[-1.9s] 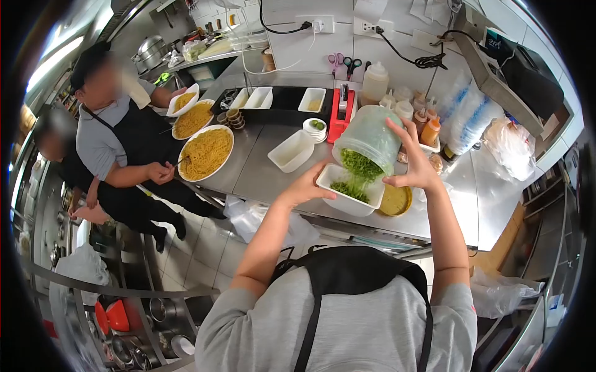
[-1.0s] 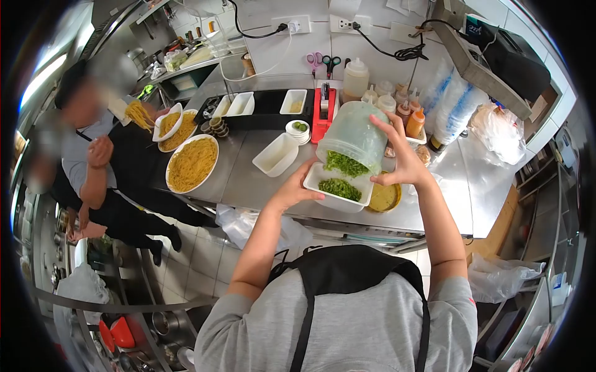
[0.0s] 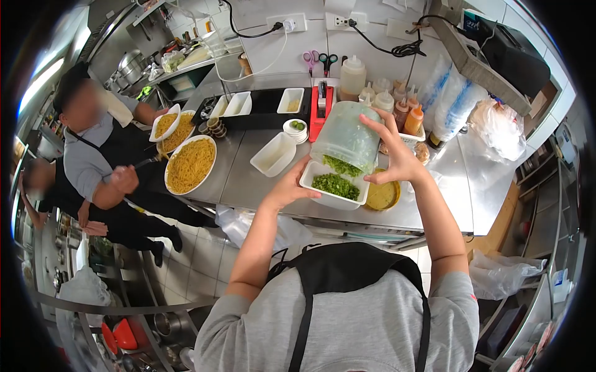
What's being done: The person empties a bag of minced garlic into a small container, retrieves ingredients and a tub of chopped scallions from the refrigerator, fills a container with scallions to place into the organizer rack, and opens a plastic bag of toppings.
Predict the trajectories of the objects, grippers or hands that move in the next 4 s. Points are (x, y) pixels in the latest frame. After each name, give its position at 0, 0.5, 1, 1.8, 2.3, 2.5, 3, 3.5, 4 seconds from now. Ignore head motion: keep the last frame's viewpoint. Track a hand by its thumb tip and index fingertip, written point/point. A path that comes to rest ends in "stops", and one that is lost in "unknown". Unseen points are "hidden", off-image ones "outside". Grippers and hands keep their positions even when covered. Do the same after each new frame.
round translucent scallion tub: (346, 138) (347, 134) (343, 132) (350, 141) (372, 155) (410, 147) (477, 171) (466, 178) (463, 169)
white rectangular scallion container: (334, 185) (333, 183) (329, 182) (331, 182) (316, 186) (305, 181) (305, 178) (295, 179) (251, 182)
left hand: (321, 198)/(316, 154) (320, 198)/(314, 153) (316, 197)/(307, 152) (320, 197)/(310, 158) (311, 205)/(293, 172) (305, 198)/(280, 176) (307, 195)/(277, 165) (300, 196)/(266, 172) (261, 197)/(220, 188)
right hand: (370, 179)/(363, 117) (369, 177)/(364, 115) (366, 176)/(360, 115) (369, 160)/(375, 118) (405, 158)/(386, 153) (441, 160)/(418, 150) (493, 183)/(486, 179) (480, 182)/(475, 182) (492, 175)/(497, 177)

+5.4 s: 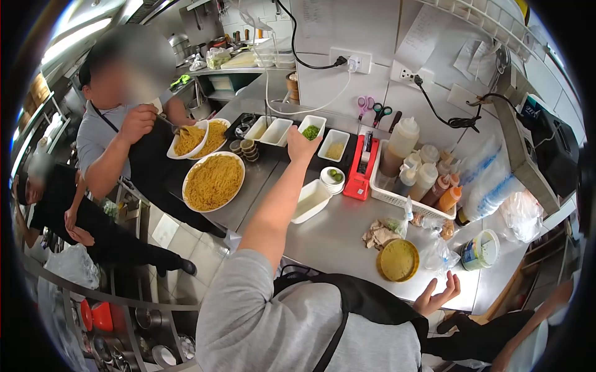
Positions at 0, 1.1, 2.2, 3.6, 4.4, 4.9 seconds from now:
left hand: (319, 138)/(295, 126) (348, 230)/(338, 216) (342, 277)/(323, 268) (382, 318)/(380, 316) (335, 346)/(334, 343) (326, 350)/(324, 345)
right hand: (437, 281)/(450, 272) (439, 240)/(438, 233) (437, 257)/(435, 253) (503, 294)/(514, 283) outside outside

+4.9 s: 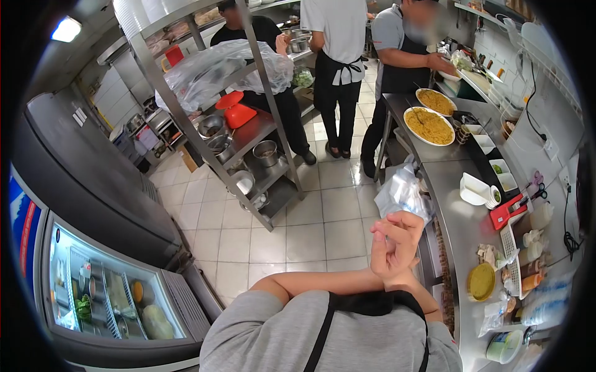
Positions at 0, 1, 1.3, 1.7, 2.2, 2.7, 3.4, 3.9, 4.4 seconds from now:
left hand: (405, 276)/(408, 272) (438, 280)/(442, 275) (464, 282)/(469, 277) (476, 244)/(479, 237) (450, 207)/(449, 197) (456, 180)/(455, 168) (471, 169)/(471, 159) (482, 179)/(481, 166) (498, 176)/(496, 159)
right hand: (376, 232)/(377, 224) (445, 240)/(449, 233) (470, 247)/(474, 242) (489, 257)/(493, 250) (470, 248)/(472, 242) (454, 241)/(456, 231) (455, 236)/(457, 232) (469, 243)/(471, 239) (499, 280)/(501, 277)

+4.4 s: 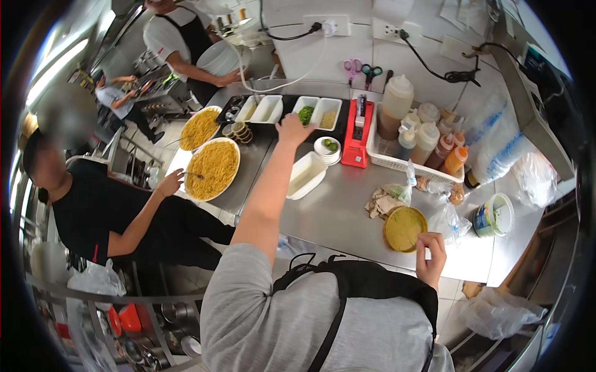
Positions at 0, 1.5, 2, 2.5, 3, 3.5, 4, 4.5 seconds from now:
white rectangular scallion container: (304, 112) (299, 105) (346, 199) (347, 204) stops
small clear plastic bag of green toppings: (403, 191) (354, 228) (399, 205) (385, 197) (398, 213) (391, 222) (385, 224) (396, 226)
left hand: (310, 123)/(291, 111) (286, 111)/(282, 113) (321, 202)/(316, 197) (381, 215)/(380, 205) (392, 213)/(391, 203) (392, 213)/(392, 202) (382, 214)/(376, 207) (388, 216)/(387, 209)
right hand: (421, 242)/(420, 238) (369, 237)/(364, 234) (409, 217)/(406, 213) (399, 212)/(406, 199) (405, 227)/(408, 219) (400, 222)/(407, 217) (398, 227)/(404, 223) (403, 225)/(406, 220)

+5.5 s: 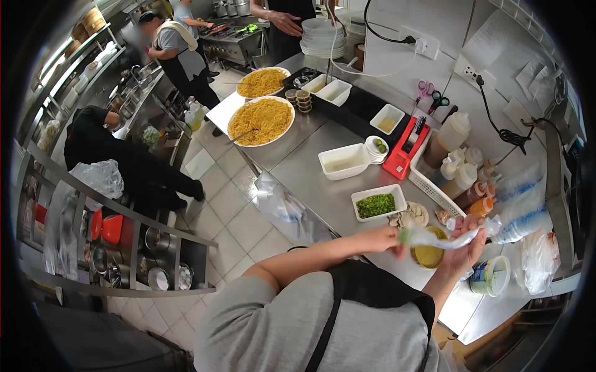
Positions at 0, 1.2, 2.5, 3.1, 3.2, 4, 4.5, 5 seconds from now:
small clear plastic bag of green toppings: (442, 239) (446, 215) (396, 202) (413, 229) (432, 223) (414, 224) (409, 208) (401, 194)
left hand: (403, 242)/(405, 243) (424, 229)/(420, 225) (373, 177)/(380, 179) (407, 206)/(396, 208) (398, 208)/(380, 209) (405, 212)/(408, 208) (395, 196)/(394, 190) (393, 194)/(391, 189)
right hand: (472, 229)/(476, 220) (419, 236)/(433, 227) (416, 231)/(425, 231) (440, 221)/(444, 221) (453, 219)/(455, 216) (436, 225)/(436, 221) (422, 214)/(429, 208) (420, 202)/(425, 192)

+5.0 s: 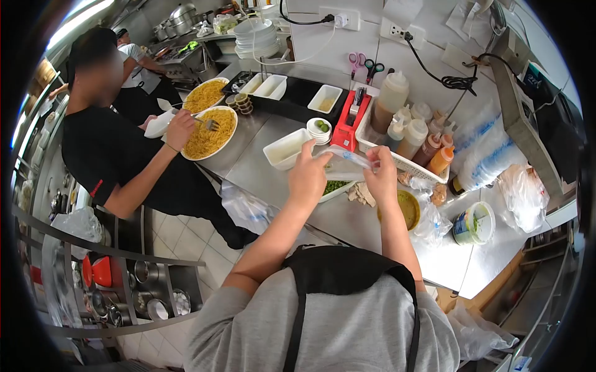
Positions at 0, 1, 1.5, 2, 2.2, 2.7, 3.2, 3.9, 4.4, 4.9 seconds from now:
small clear plastic bag of green toppings: (346, 165) (336, 165) (333, 168) (332, 178) (333, 177) (331, 182) (333, 175) (336, 179) (339, 174) (337, 169)
left hand: (336, 167)/(334, 162) (311, 162)/(310, 160) (308, 164)/(307, 163) (305, 186)/(305, 183) (304, 188)/(304, 185) (317, 178)/(315, 169) (329, 169)/(326, 159) (326, 170)/(321, 156) (325, 171)/(319, 154) (325, 176)/(319, 156)
right hand: (368, 167)/(370, 156) (350, 150)/(350, 138) (347, 153)/(344, 144) (342, 162)/(339, 157) (344, 154)/(344, 152) (337, 160)/(337, 158) (344, 183)/(347, 169) (341, 156)/(341, 153) stops

